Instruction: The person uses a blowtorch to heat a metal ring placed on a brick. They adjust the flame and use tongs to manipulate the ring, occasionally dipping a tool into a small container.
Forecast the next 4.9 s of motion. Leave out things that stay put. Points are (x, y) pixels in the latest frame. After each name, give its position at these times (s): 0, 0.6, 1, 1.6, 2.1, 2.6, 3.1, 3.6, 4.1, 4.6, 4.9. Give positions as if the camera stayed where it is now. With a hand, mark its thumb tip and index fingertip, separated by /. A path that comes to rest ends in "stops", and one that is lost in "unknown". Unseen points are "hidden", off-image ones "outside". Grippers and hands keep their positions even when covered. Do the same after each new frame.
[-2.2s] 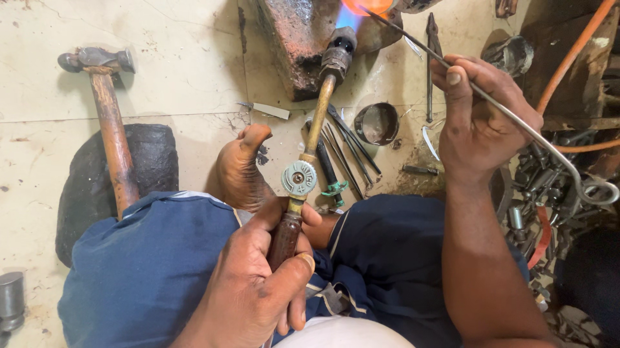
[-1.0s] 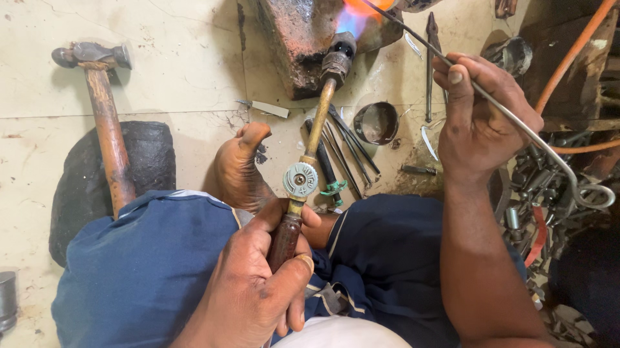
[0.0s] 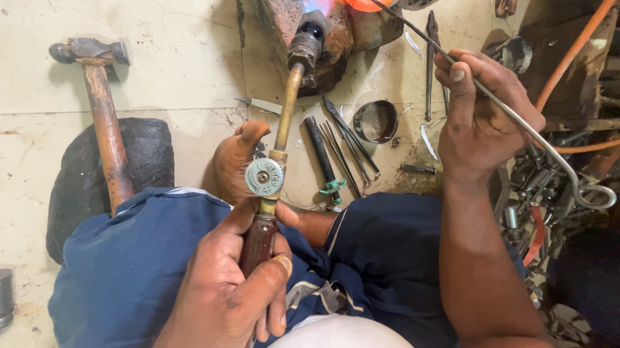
brass blowtorch with brown handle: (271, 178) (222, 166) (224, 167) (230, 168) (221, 169) (262, 167) (300, 186) (317, 159) (312, 140) stops
long metal rod with looped end: (494, 99) (487, 122) (473, 104) (479, 100) (488, 172) (453, 110) stops
left hand: (282, 263)/(286, 222) (244, 260)/(255, 214) (249, 260)/(259, 214) (254, 261)/(266, 218) (244, 260)/(254, 219) (269, 247)/(282, 212) (295, 266)/(308, 226) (312, 236)/(323, 212) (317, 219)/(324, 196) (314, 222)/(322, 197) (312, 222)/(322, 197)
right hand: (464, 62)/(461, 54) (467, 93)/(472, 85) (449, 75)/(451, 65) (455, 70)/(457, 61) (453, 124)/(458, 118) (450, 106)/(454, 95) (437, 93)/(439, 83) stops

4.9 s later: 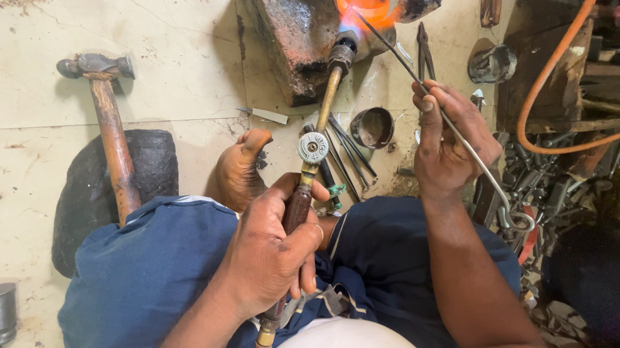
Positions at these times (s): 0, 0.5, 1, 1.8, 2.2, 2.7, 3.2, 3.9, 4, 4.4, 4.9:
brass blowtorch with brown handle: (313, 149) (313, 149) (309, 148) (277, 153) (299, 164) (297, 167) (274, 181) (302, 189) (302, 190) (288, 187) (171, 174)
long metal rod with looped end: (443, 114) (443, 114) (443, 115) (445, 116) (442, 115) (444, 116) (447, 116) (446, 111) (446, 109) (454, 111) (387, 194)
left hand: (315, 226)/(324, 202) (315, 226)/(323, 201) (312, 226)/(320, 202) (292, 236)/(296, 201) (303, 245)/(314, 212) (301, 248)/(310, 221) (287, 267)/(291, 227) (305, 274)/(311, 233) (306, 274)/(312, 232) (296, 273)/(300, 233) (212, 261)/(217, 214)
right hand: (430, 97)/(431, 88) (430, 96)/(432, 87) (430, 93)/(428, 86) (428, 93)/(429, 86) (426, 94)/(427, 87) (426, 92)/(427, 87) (429, 92)/(430, 85) (431, 90)/(432, 82) (430, 90)/(431, 83) (436, 92)/(438, 82) (369, 182)/(377, 172)

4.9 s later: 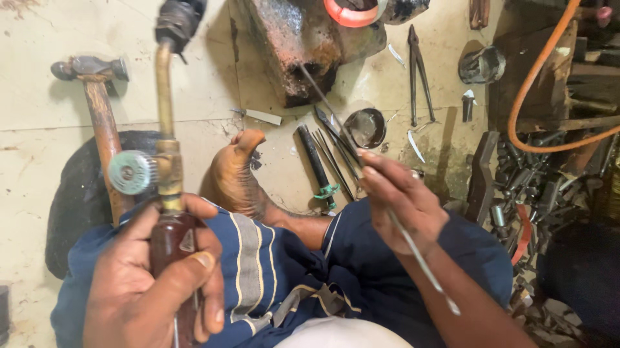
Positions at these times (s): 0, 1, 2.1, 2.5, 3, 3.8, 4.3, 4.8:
brass blowtorch with brown handle: (165, 174) (206, 133) (208, 115) (203, 112) (213, 111) (229, 112) (235, 109) (237, 107)
long metal rod with looped end: (379, 191) (302, 200) stops
steel tongs: (338, 141) (338, 141) (338, 141) (333, 135) (333, 133) (391, 104) (399, 71) (400, 49)
left hand: (206, 260)/(211, 213) (226, 199)/(233, 166) (226, 181)/(233, 152) (220, 173)/(229, 148) (227, 171)/(235, 147) (245, 175)/(250, 151) (253, 172)/(261, 147) (256, 172)/(262, 148)
right hand: (362, 181)/(369, 170) (309, 215)/(299, 191) (359, 160)/(357, 149) (330, 168)/(332, 163) (335, 144)/(341, 137) (401, 119)/(394, 104) (412, 82)/(410, 63) (417, 70)/(414, 73)

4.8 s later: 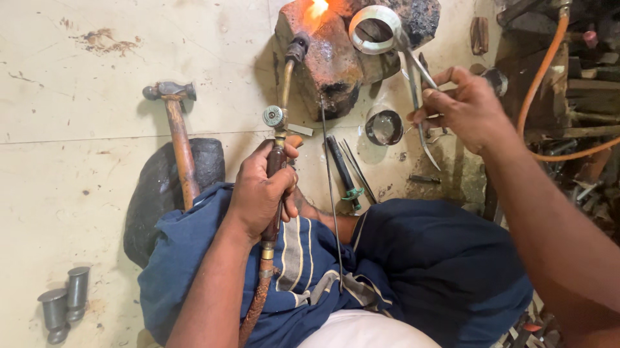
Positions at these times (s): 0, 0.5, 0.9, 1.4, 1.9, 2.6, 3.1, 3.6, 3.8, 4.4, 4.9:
brass blowtorch with brown handle: (279, 119) (279, 118) (279, 118) (279, 117) (295, 117) (300, 116) (302, 118) (304, 116) (305, 115) (308, 109) (308, 108)
silver metal ring: (375, 30) (374, 29) (370, 39) (345, 62) (343, 63) (345, 64) (346, 65) (343, 68) (343, 68) (346, 62) (346, 60)
steel tongs: (414, 68) (405, 64) (406, 64) (384, 81) (385, 82) (384, 82) (380, 80) (395, 79) (376, 110) (372, 97) (372, 95)
left hand: (293, 173)/(298, 153) (293, 172)/(299, 152) (293, 172)/(298, 154) (293, 172)/(300, 152) (304, 176)/(309, 156) (306, 176)/(311, 156) (308, 175)/(311, 158) (309, 174)/(313, 159) (310, 174)/(314, 157) (314, 167)/(318, 152) (314, 164)/(319, 151)
right hand: (428, 88)/(425, 90) (416, 83)/(417, 82) (412, 78)/(414, 79) (399, 84)/(396, 84) (417, 113)/(424, 95) (414, 101)/(415, 94) (411, 96)/(409, 85) (426, 108)/(431, 90) (409, 137)/(410, 121) (404, 120)/(375, 102) (404, 123)/(373, 99)

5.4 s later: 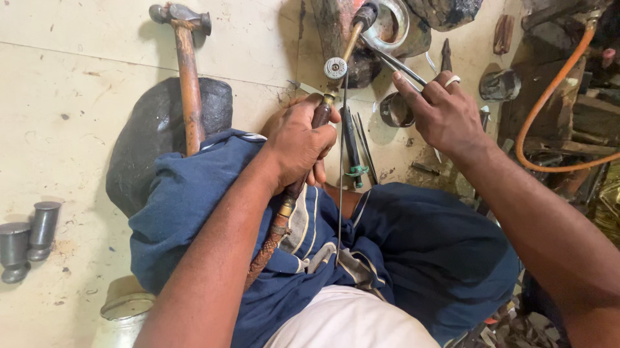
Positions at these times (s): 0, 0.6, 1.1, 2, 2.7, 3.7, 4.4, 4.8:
brass blowtorch with brown handle: (335, 70) (345, 55) (346, 53) (351, 51) (345, 53) (347, 53) (340, 53) (334, 63)
steel tongs: (402, 71) (409, 76) (411, 66) (415, 60) (412, 57) (405, 65) (426, 101) (400, 92)
left hand: (330, 133)/(334, 121) (343, 119)/(345, 106) (341, 120)/(346, 105) (349, 113)/(350, 102) (341, 119)/(345, 106) (343, 119)/(347, 105) (335, 121)/(342, 106) (329, 125)/(334, 111)
right hand: (417, 101)/(396, 76) (427, 112)/(414, 82) (418, 95)/(405, 67) (425, 91)/(419, 67) (429, 86)/(410, 63) (407, 92)/(400, 65) (428, 125)/(423, 117) (403, 114)/(401, 102)

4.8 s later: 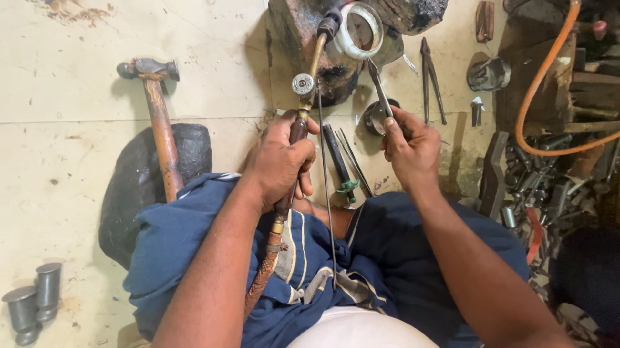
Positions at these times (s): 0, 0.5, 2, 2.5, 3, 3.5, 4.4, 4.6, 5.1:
steel tongs: (383, 99) (381, 99) (393, 62) (389, 64) (392, 67) (391, 64) (397, 77) (389, 78) (382, 76)
right hand: (388, 120)/(386, 108) (384, 120)/(384, 104) (406, 92)/(407, 79) (400, 86)/(399, 77) (406, 82)/(398, 77) (404, 81)/(402, 75) (425, 81)/(412, 84) (421, 82)/(408, 88) (407, 84)/(397, 87)

